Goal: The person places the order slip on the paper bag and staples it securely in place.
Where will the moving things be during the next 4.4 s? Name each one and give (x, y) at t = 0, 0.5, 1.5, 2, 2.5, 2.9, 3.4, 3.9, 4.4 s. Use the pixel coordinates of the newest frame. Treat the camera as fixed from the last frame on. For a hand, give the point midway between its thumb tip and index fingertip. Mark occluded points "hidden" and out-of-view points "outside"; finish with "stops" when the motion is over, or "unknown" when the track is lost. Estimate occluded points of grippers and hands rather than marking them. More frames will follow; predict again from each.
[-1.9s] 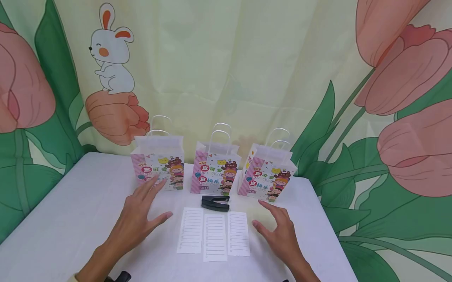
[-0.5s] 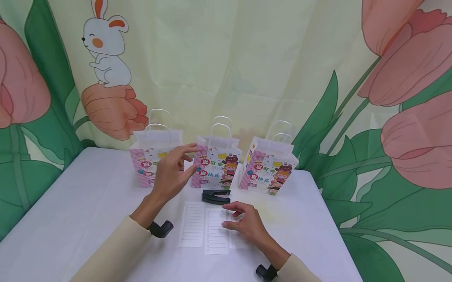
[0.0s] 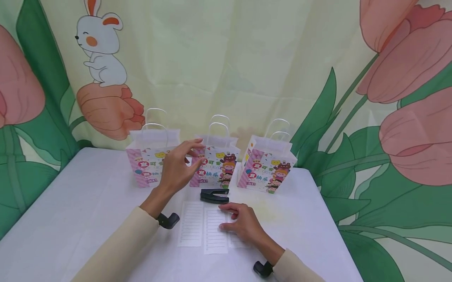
white lined order slip: (216, 230) (216, 230) (214, 226) (213, 220) (216, 204) (218, 186) (218, 173) (215, 169) (214, 167)
right hand: (221, 219) (221, 221) (222, 216) (223, 214) (224, 201) (228, 185) (227, 171) (225, 166) (223, 164)

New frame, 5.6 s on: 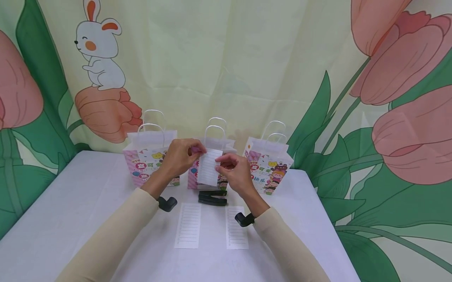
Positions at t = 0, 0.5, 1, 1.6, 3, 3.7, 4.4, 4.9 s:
right hand: (218, 164) (217, 163) (224, 168) (221, 184) (211, 203) (209, 205) (210, 204) (213, 198)

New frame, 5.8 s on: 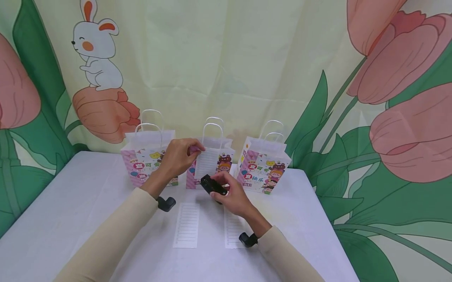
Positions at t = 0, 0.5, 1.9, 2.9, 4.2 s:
black stapler: (214, 186) (215, 183) (213, 186) (217, 169) (222, 160)
right hand: (213, 186) (215, 177) (211, 173) (215, 159) (221, 148)

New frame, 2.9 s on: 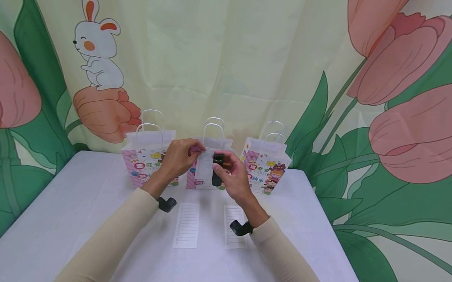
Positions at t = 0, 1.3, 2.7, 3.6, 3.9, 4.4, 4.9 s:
black stapler: (218, 169) (223, 160) (221, 143) stops
right hand: (216, 159) (222, 148) (222, 130) (217, 131) stops

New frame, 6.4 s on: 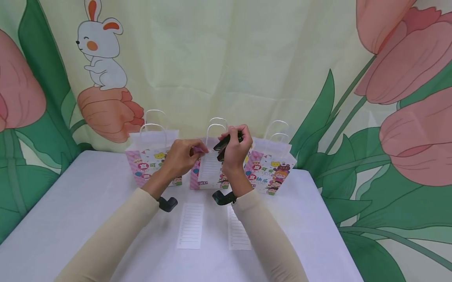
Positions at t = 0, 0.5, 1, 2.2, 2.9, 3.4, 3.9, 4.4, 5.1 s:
black stapler: (226, 144) (233, 150) (232, 157) (227, 180) (233, 185) (242, 190) (256, 198) (266, 204) (273, 210)
right hand: (233, 128) (246, 132) (242, 140) (232, 168) (230, 177) (239, 186) (253, 194) (262, 200) (270, 208)

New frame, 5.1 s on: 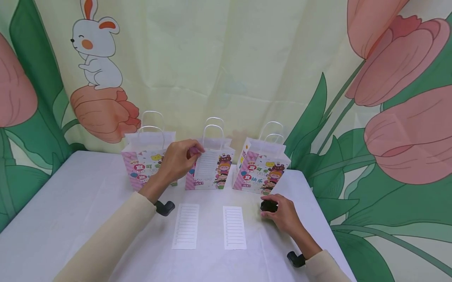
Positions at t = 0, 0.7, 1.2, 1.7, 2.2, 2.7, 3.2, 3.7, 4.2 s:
left hand: (204, 153) (206, 149) (221, 154) (232, 159) (242, 160) (251, 161) (256, 159) (259, 159) (260, 158)
right hand: (264, 206) (263, 210) (263, 207) (257, 204) (247, 212) (240, 216) stops

